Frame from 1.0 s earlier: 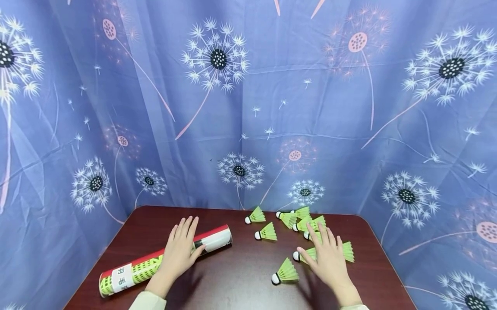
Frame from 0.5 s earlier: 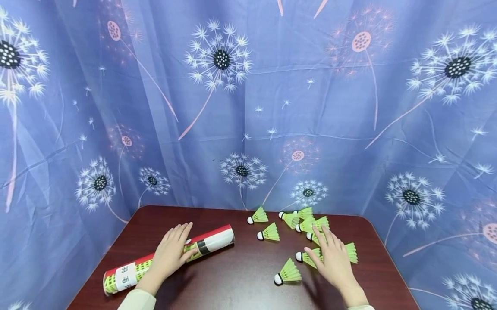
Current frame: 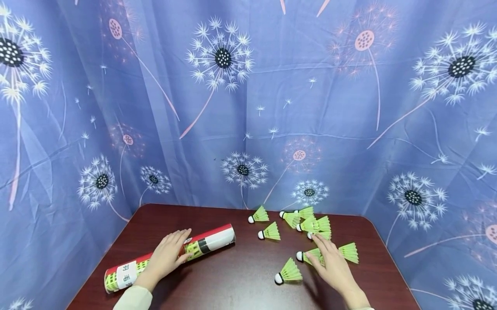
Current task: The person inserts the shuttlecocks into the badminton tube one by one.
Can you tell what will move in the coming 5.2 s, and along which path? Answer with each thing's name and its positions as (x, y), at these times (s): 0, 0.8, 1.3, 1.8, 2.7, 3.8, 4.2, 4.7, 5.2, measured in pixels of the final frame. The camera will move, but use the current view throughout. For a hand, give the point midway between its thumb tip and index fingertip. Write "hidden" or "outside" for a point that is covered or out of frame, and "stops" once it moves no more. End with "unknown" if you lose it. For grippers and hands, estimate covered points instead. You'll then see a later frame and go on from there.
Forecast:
red and white shuttlecock tube: (170, 259) (170, 259) (170, 258) (170, 258) (171, 258) (175, 253) (179, 255) (182, 258) (184, 259)
yellow-green shuttlecock: (289, 272) (289, 272) (288, 272) (286, 271) (284, 270) (283, 258) (283, 251) (274, 238) (267, 238)
left hand: (193, 242) (186, 249) (185, 251) (185, 250) (190, 252) (193, 252) (197, 253) (200, 256) (201, 258)
right hand: (311, 245) (298, 263) (298, 273) (297, 271) (295, 270) (294, 262) (295, 253) (286, 243) (278, 243)

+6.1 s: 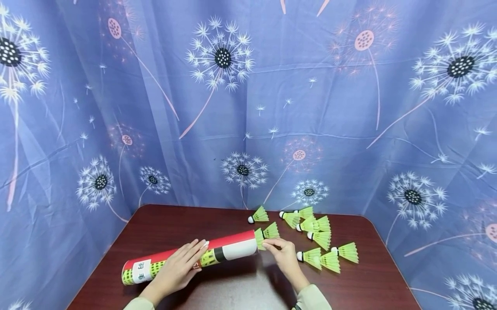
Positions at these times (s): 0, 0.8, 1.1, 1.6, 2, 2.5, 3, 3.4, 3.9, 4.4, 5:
right hand: (264, 243) (259, 245) (258, 246) (259, 246) (271, 240) (301, 237) (322, 241) (336, 246) (343, 254) (339, 258) (340, 261)

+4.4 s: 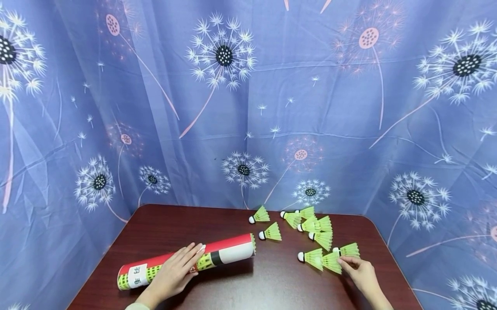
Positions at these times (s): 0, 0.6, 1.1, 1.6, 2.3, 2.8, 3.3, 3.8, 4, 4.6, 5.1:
yellow-green shuttlecock: (332, 263) (333, 261) (338, 258) (335, 242) (311, 230) (292, 232) (274, 239) (265, 243) (263, 244) stops
right hand: (341, 259) (342, 261) (348, 260) (348, 245) (322, 233) (302, 235) (284, 241) (271, 246) (267, 248) (262, 251) (261, 252)

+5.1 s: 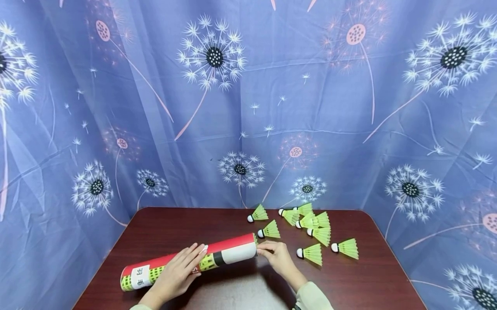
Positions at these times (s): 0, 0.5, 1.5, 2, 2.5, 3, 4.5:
yellow-green shuttlecock: (311, 253) (311, 253) (311, 253) (311, 253) (311, 254) (310, 255) (280, 246)
right hand: (259, 250) (265, 247) (316, 239) (324, 245) (322, 251) (321, 256) (292, 247)

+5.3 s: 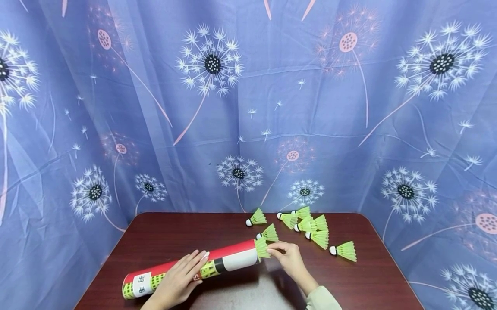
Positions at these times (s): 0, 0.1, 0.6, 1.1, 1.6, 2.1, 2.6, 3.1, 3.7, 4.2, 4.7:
right hand: (269, 250) (268, 250) (262, 255) (260, 257) (259, 259) (274, 250) (284, 241) (282, 237) (277, 237) (280, 241) (282, 243)

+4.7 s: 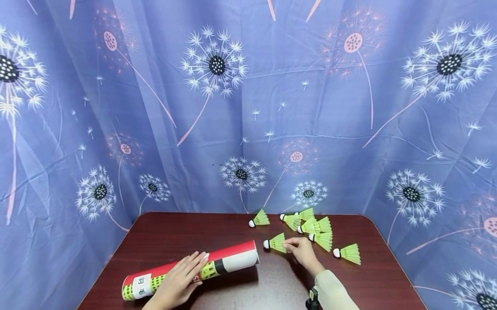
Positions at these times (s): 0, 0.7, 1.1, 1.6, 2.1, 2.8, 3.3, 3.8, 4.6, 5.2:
yellow-green shuttlecock: (276, 244) (274, 244) (269, 246) (261, 250) (259, 252) hidden hidden hidden hidden hidden
right hand: (285, 245) (285, 246) (279, 248) (268, 253) (263, 256) (259, 258) (267, 253) (299, 243) (360, 243) (360, 253)

